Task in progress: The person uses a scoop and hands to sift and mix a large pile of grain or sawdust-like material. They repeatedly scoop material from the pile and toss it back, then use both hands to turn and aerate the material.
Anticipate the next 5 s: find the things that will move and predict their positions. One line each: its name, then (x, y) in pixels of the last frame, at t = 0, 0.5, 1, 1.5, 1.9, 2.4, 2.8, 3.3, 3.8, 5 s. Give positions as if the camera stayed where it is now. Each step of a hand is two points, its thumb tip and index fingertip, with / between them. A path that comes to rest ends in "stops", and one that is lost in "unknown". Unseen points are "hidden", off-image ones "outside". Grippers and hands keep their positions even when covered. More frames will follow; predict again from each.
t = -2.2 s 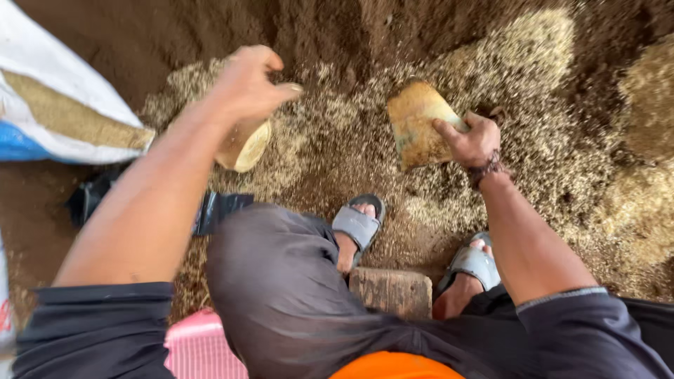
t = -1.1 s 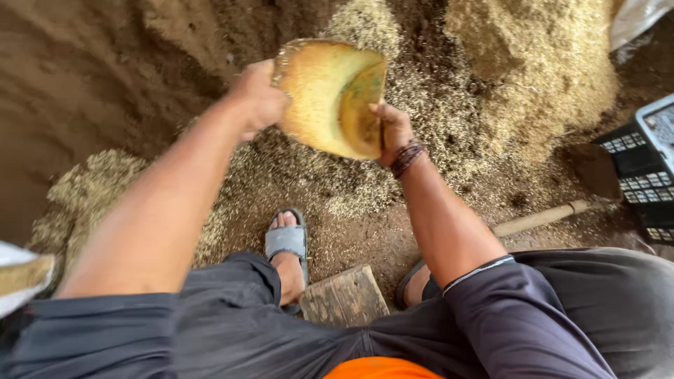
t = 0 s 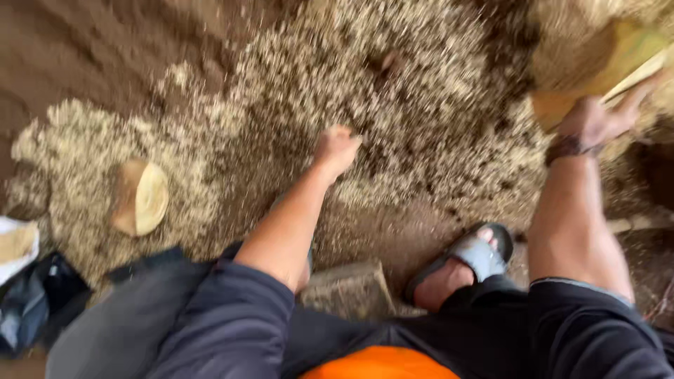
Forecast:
large yellow plastic scoop with green stains: (600, 74) (503, 60) (531, 45) (637, 73) (562, 140) (528, 101) (501, 48) (555, 159) (472, 87) (608, 104)
left hand: (362, 138)/(350, 138) (376, 275)/(346, 274) (390, 294)/(366, 285) (398, 181)/(379, 178) (393, 121)/(346, 100) (403, 78)/(390, 44) (384, 81)/(370, 62) (367, 126)/(326, 125) (380, 130)/(351, 129) (371, 125)/(356, 129)
right hand: (594, 90)/(651, 78) (530, 29)/(556, 30) (535, 61)/(593, 23) (631, 117)/outside (572, 162)/(583, 159) (507, 134)/(531, 111) (493, 95)/(553, 32) (583, 178)/(596, 151) (484, 124)/(512, 68) (610, 117)/(658, 97)

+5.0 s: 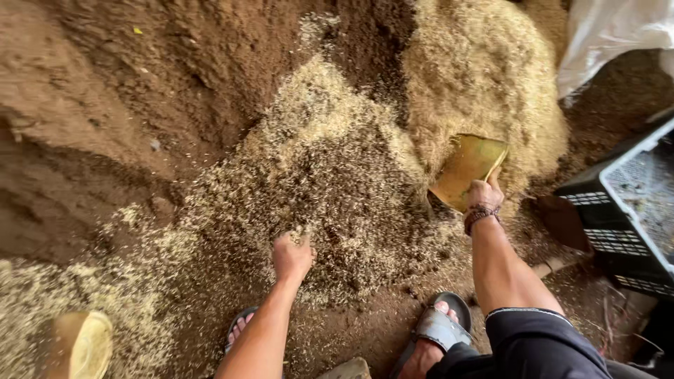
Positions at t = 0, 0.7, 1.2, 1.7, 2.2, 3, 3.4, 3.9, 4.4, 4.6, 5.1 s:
large yellow plastic scoop with green stains: (469, 171) (419, 147) (410, 217) (368, 147) (428, 219) (386, 136) (470, 184) (496, 23) (399, 67) (350, 86) (332, 143)
left hand: (305, 232)/(294, 238) (301, 223)/(260, 239) (312, 226)/(279, 248) (312, 192)/(291, 207) (297, 255)/(272, 289) (318, 167)/(302, 165) (360, 275)/(345, 279) (343, 246)/(327, 238) (340, 245)/(329, 249) (346, 248)/(326, 240) (339, 245)/(325, 236)
right hand: (475, 179)/(495, 159) (443, 163)/(453, 133) (414, 232)/(418, 228) (374, 182)/(396, 136) (453, 224)/(448, 205) (404, 167)/(414, 121) (472, 182)/(497, 164) (494, 46)/outside (409, 85)/(423, 42) (368, 109)/(369, 62) (365, 161)/(348, 114)

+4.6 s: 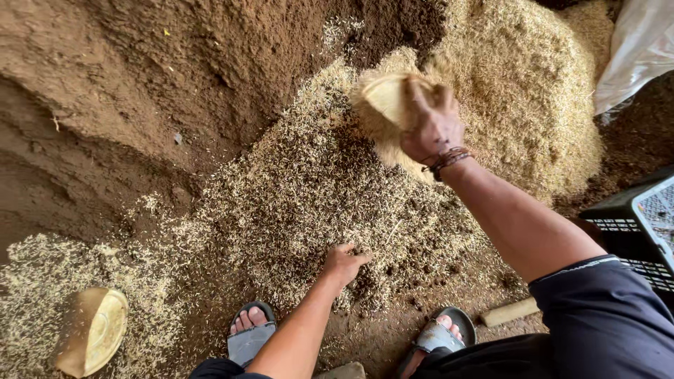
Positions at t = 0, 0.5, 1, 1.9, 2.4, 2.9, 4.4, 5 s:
large yellow plastic scoop with green stains: (392, 100) (366, 155) (504, 259) (395, 138) (434, 187) (434, 288) (424, 228) (368, 146)
left hand: (370, 258)/(351, 247) (363, 255)/(351, 244) (347, 234)/(290, 220) (337, 213)/(309, 211) (297, 229)/(254, 239) (345, 267)/(317, 290) (266, 227)/(247, 241) (306, 216)/(321, 224)
right hand: (407, 124)/(413, 78) (397, 176)/(385, 129) (524, 271)/(529, 244) (413, 169)/(430, 119) (456, 197)/(467, 162) (442, 307)/(440, 298) (437, 248)/(434, 223) (388, 178)/(391, 123)

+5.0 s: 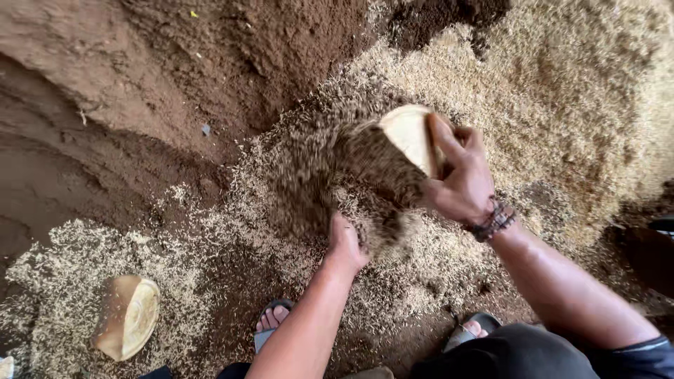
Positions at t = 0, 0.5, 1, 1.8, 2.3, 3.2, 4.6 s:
large yellow plastic scoop with green stains: (409, 139) (358, 131) (528, 204) (487, 168) (379, 175) (446, 225) (467, 219)
left hand: (336, 206)/(351, 213) (337, 210)/(301, 197) (314, 190)/(275, 182) (336, 176)/(302, 168) (317, 191)/(303, 188) (299, 221)/(300, 236) (355, 255)/(342, 269)
right hand: (430, 175)/(439, 113) (396, 155)/(357, 116) (547, 222)/(573, 194) (495, 196)/(496, 164) (419, 191)/(413, 146) (436, 253)/(438, 228) (465, 245)/(486, 222)

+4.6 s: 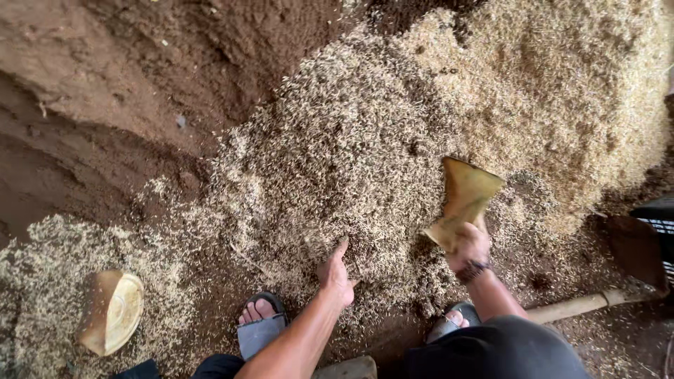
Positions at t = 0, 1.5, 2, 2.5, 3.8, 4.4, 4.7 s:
large yellow plastic scoop with green stains: (463, 200) (504, 160) (502, 163) (502, 163) (502, 163) (503, 160) (496, 164)
left hand: (347, 239)/(336, 253) (366, 329)/(374, 325) (351, 304)/(354, 307) (393, 197)/(390, 172) (276, 284)/(272, 249) (342, 219)/(337, 214) (380, 195)/(326, 137)
right hand: (461, 227)/(483, 202) (456, 203)/(456, 197) (462, 226)/(449, 210) (460, 220)/(461, 214) (409, 267)/(421, 235) (509, 187)/(535, 183) (495, 186)/(507, 179)

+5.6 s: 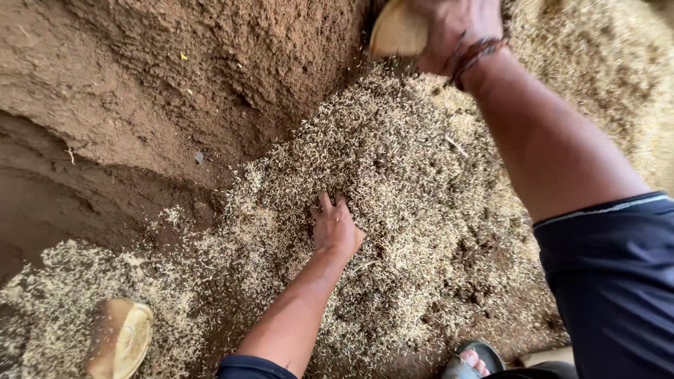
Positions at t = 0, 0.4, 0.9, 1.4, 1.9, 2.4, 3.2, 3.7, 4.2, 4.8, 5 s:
large yellow plastic scoop with green stains: (453, 158) (424, 119) (624, 221) (567, 205) (498, 118) (459, 186) (507, 190) (437, 134) (498, 236) (464, 237) (465, 193)
left hand: (349, 234)/(334, 191) (350, 234)/(339, 191) (348, 234)/(337, 192) (343, 233)/(334, 194) (338, 233)/(332, 193) (337, 237)/(331, 191) (340, 224)/(323, 192) (366, 230)/(336, 193) (349, 233)/(303, 212) (334, 232)/(291, 228) (340, 224)/(313, 205)

